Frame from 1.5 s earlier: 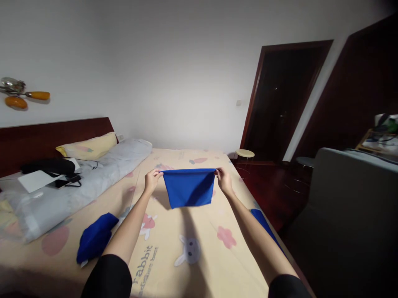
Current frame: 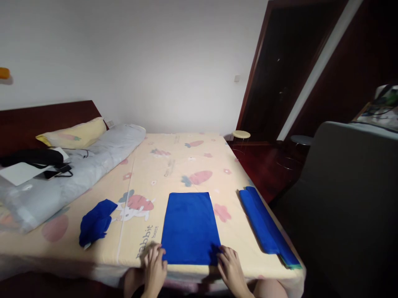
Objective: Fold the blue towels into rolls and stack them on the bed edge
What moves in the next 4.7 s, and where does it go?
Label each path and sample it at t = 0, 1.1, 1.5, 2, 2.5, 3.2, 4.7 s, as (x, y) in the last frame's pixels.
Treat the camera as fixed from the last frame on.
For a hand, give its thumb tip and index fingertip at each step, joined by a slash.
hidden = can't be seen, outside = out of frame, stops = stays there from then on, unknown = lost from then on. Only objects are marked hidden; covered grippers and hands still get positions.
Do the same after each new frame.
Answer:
left hand: (161, 261)/(169, 253) (177, 251)/(180, 242) (177, 246)/(182, 235) (166, 247)/(169, 233) (170, 241)/(176, 226) (170, 228)/(175, 215) (178, 200)/(174, 193)
right hand: (219, 259)/(214, 255) (203, 256)/(196, 243) (202, 249)/(195, 237) (216, 249)/(213, 235) (211, 240)/(207, 226) (213, 227)/(210, 216) (202, 200)/(207, 193)

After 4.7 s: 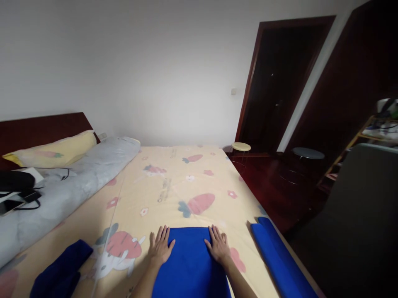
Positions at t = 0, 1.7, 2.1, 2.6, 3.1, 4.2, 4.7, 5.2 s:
left hand: (174, 239)/(169, 227) outside outside outside outside outside outside outside
right hand: (205, 239)/(210, 227) outside outside outside outside outside outside outside

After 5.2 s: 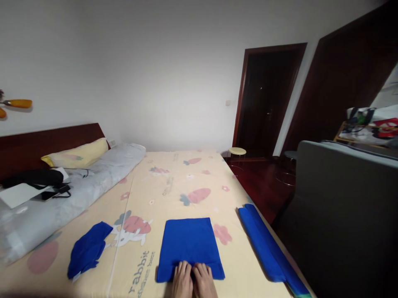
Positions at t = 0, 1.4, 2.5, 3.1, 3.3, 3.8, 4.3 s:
blue towel: (190, 249) (190, 255) (190, 256) (189, 259) (189, 260) (188, 258) (188, 269)
left hand: (185, 277)/(189, 266) (161, 273)/(167, 261) (155, 280)/(164, 273) (178, 276)/(185, 264) (177, 284)/(183, 267) (156, 282)/(164, 264) (156, 275)/(160, 268)
right hand: (197, 279)/(191, 271) (218, 271)/(213, 259) (221, 272)/(215, 267) (200, 282)/(193, 268) (205, 282)/(197, 266) (216, 273)/(209, 259) (221, 270)/(216, 258)

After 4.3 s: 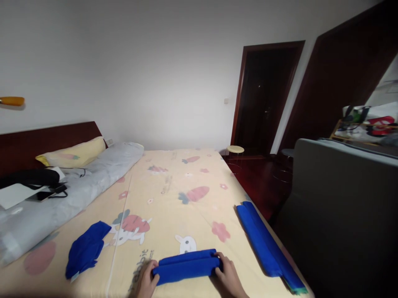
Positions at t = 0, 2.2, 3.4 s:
blue towel: (187, 267) (202, 263) (265, 233)
left hand: (155, 273)/(159, 266) (198, 293)/(197, 273) (193, 291)/(197, 278)
right hand: (219, 267)/(214, 255) (206, 250)/(200, 239) (290, 267)/(279, 252)

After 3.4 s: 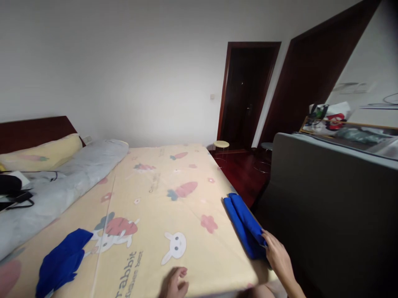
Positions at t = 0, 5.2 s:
blue towel: (63, 262) (149, 241)
left hand: (184, 285)/(187, 272) (168, 244)/(166, 244)
right hand: (269, 247)/(259, 236) (244, 260)/(247, 263)

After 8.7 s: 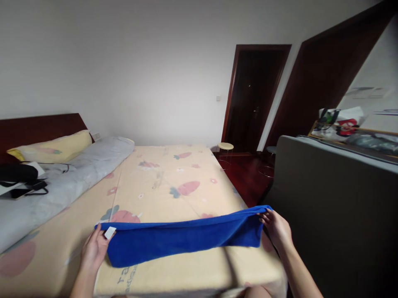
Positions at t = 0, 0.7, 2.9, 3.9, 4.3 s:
blue towel: (185, 238) (178, 194) (178, 250) stops
right hand: (266, 209)/(263, 210) (235, 178)/(235, 180) (250, 258)/(251, 260) (228, 255)/(232, 242) (189, 244)/(189, 231)

